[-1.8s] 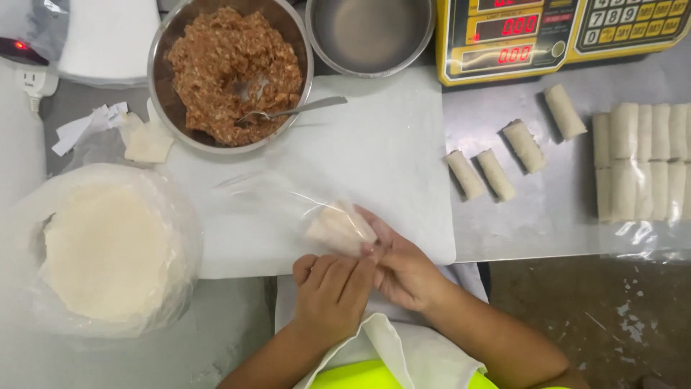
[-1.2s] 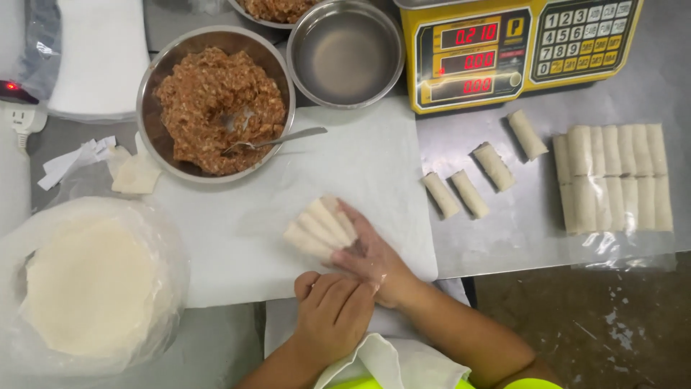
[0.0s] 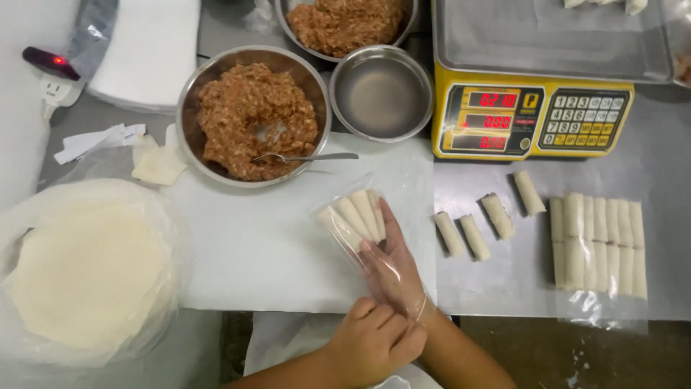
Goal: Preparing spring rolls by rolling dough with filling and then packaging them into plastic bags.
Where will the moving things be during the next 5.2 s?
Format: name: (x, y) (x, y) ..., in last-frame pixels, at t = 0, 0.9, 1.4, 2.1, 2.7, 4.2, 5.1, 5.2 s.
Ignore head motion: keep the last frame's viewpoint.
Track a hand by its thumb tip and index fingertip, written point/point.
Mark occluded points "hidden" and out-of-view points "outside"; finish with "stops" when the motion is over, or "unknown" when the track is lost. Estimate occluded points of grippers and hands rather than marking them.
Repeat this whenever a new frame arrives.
clear plastic bag: (373, 243) (344, 280) (346, 282) (339, 271) (339, 271) (350, 273) stops
bunch of four spring rolls: (354, 219) (314, 276) (312, 279) (309, 267) (303, 270) (318, 265) stops
left hand: (406, 316)/(411, 332) (315, 240)/(330, 227) (322, 217)/(321, 229) (397, 319)/(403, 333) (388, 317)/(404, 319) (302, 260)/(300, 245) stops
right hand: (362, 241)/(379, 201) (325, 309)/(318, 247) (333, 305)/(311, 257) (321, 296)/(320, 241) (317, 301)/(312, 249) (333, 268)/(336, 263) (331, 266)/(341, 250) (342, 279)/(333, 263)

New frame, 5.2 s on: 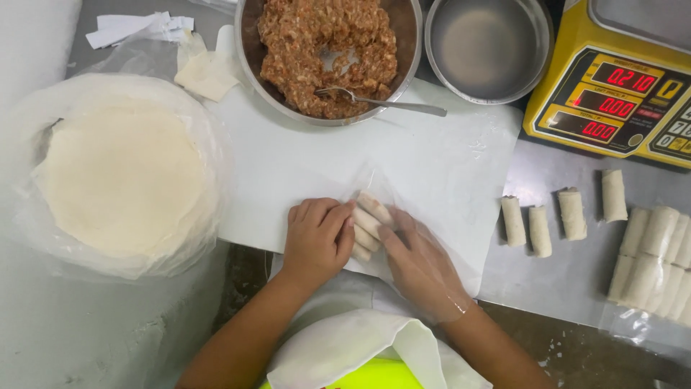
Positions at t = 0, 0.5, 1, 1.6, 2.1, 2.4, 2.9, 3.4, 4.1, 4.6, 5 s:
clear plastic bag: (399, 240) (402, 240) (401, 240) (403, 242) (405, 241) (404, 240) (408, 240) (410, 239) (414, 245) (390, 228) (390, 228)
pair of spring rolls: (527, 226) (527, 226) (527, 226) (527, 226) (527, 226) (527, 226) (527, 226) (527, 226) (509, 218) (433, 249) (418, 259)
left hand: (350, 220)/(352, 208) (350, 222)/(351, 203) (350, 222)/(354, 195) (348, 223)/(358, 198) (343, 221)/(349, 195) (348, 218)/(355, 194) (352, 221)/(360, 196) (345, 222)/(356, 200) (352, 223)/(361, 197) (403, 264)/(413, 226) (411, 275)/(408, 254)
right hand: (388, 248)/(381, 229) (389, 235)/(376, 217) (391, 236)/(366, 204) (406, 250)/(380, 222) (388, 242)/(374, 220) (384, 240)/(370, 217) (389, 238)/(360, 203) (517, 285)/(503, 259) (499, 234)/(528, 205) (434, 268)/(443, 219) (434, 279)/(444, 237)

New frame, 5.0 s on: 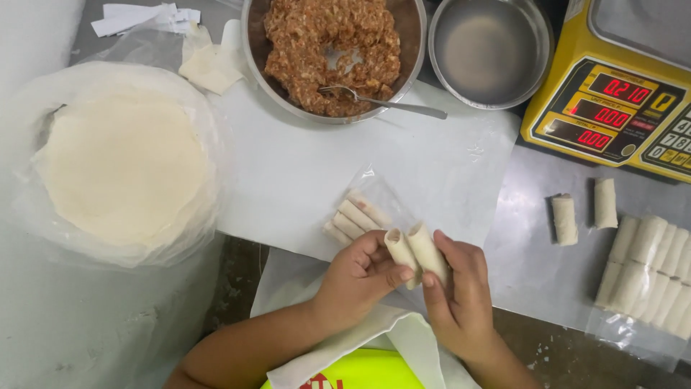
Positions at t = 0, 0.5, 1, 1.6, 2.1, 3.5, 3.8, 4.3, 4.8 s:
clear plastic bag: (380, 219) (380, 219) (380, 219) (380, 219) (380, 219) (380, 219) (380, 219) (403, 238) (434, 248)
pair of spring rolls: (416, 255) (419, 259) (409, 256) (407, 255) (437, 270) (513, 37) (501, 40) (537, 179) (471, 314)
left hand: (409, 271)/(406, 250) (416, 277)/(406, 256) (415, 274)/(409, 251) (405, 246)/(419, 238) (412, 293)/(418, 234) (323, 209)/(324, 201) (326, 210)/(328, 206) (445, 310)/(449, 293) (429, 289)/(431, 305)
right hand: (431, 276)/(441, 235) (432, 284)/(446, 247) (403, 288)/(431, 247) (404, 274)/(407, 263) (452, 292)/(443, 252) (518, 47)/(518, 18) (515, 58)/(518, 10) (559, 208)/(551, 166) (482, 338)/(476, 303)

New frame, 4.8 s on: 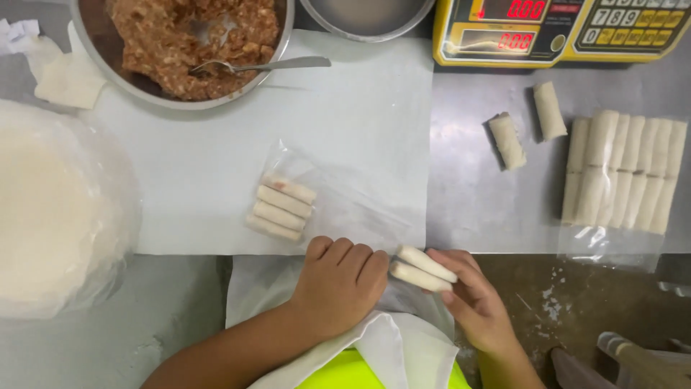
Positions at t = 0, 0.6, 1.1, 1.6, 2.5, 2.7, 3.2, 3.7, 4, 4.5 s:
clear plastic bag: (329, 216) (290, 214) (283, 207) (296, 197) (325, 202) (322, 202) (317, 203) (323, 204) (314, 208) (323, 210)
pair of spring rolls: (422, 270) (341, 213) (342, 195) (332, 179) (327, 173) (320, 173) (297, 170) stops
left hand: (365, 257)/(369, 274) (369, 262)/(373, 272) (363, 248)/(373, 258) (400, 199)/(410, 205) (409, 233)/(415, 233) (411, 234)/(413, 235) (417, 237)/(421, 240) (369, 265)/(385, 258) (374, 267)/(388, 279) (370, 277)/(390, 273)
right hand: (442, 290)/(431, 256) (368, 237)/(362, 199) (375, 222)/(372, 186) (375, 194)/(360, 180) (378, 195)/(364, 183) (367, 192)/(362, 186) (344, 215)/(332, 177) (361, 234)/(357, 239) (333, 229)/(311, 222) (319, 229)/(317, 237)

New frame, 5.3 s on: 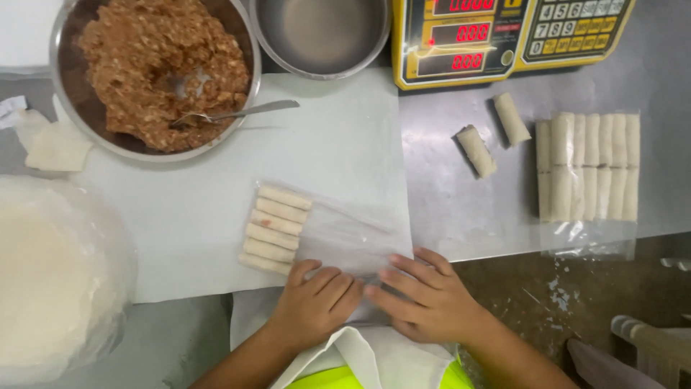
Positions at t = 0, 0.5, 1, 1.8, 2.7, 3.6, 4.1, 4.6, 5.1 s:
clear plastic bag: (322, 238) (539, 286) (562, 194) stops
bunch of four spring rolls: (271, 241) (477, 281) (582, 140) stops
pair of spring rolls: (283, 203) (488, 276) (639, 140) stops
thin spring roll wrapper: hidden hidden hidden outside (4, 285) (336, 263) (120, 272) outside outside
left hand: (348, 285)/(353, 292) (337, 319)/(346, 328) (346, 301)/(350, 310) (113, 306)/(70, 289) (62, 299)/(67, 300) (283, 259)/(295, 262) (48, 299)/(54, 305) outside (107, 271)/(93, 267)
right hand: (394, 300)/(372, 292) (564, 271)/(549, 277) (663, 220)/(642, 216) (427, 195)/(412, 184) (425, 203)/(409, 197) (393, 240)/(376, 226) (378, 229)/(370, 228) (371, 229)/(364, 232) (366, 235)/(358, 236)

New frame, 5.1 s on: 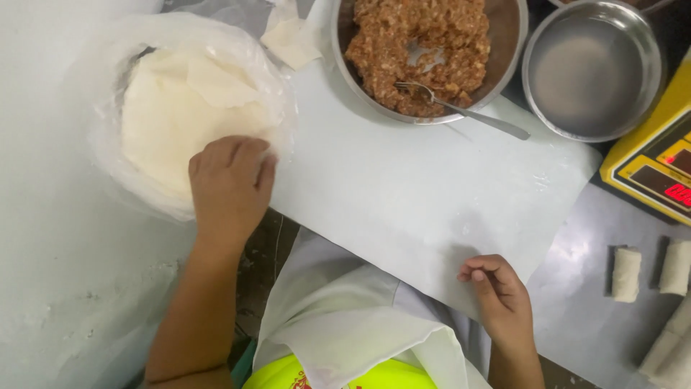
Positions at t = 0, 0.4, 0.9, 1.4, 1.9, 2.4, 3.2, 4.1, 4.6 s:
pair of spring rolls: (651, 271) (651, 271) (651, 271) (651, 271) (651, 271) (651, 271) (664, 265) outside outside
thin spring roll wrapper: (194, 113) (200, 112) (196, 117) (202, 115) (196, 121) (119, 217) (453, 240) (452, 227) (448, 224)
left hand: (270, 157)/(265, 147) (280, 156)/(265, 141) (157, 113)/(163, 119) (218, 125)/(221, 136) (186, 121)/(187, 120) (114, 240)/(145, 192) (401, 245)/(379, 246) (399, 230)/(378, 239) (395, 234)/(383, 233)
right hand: (478, 271)/(467, 266) (475, 272)/(465, 267) (479, 274)/(468, 268) (472, 264)/(461, 260) (268, 175)/(245, 155) (285, 183)/(261, 143) (613, 267)/(659, 252) outside unknown

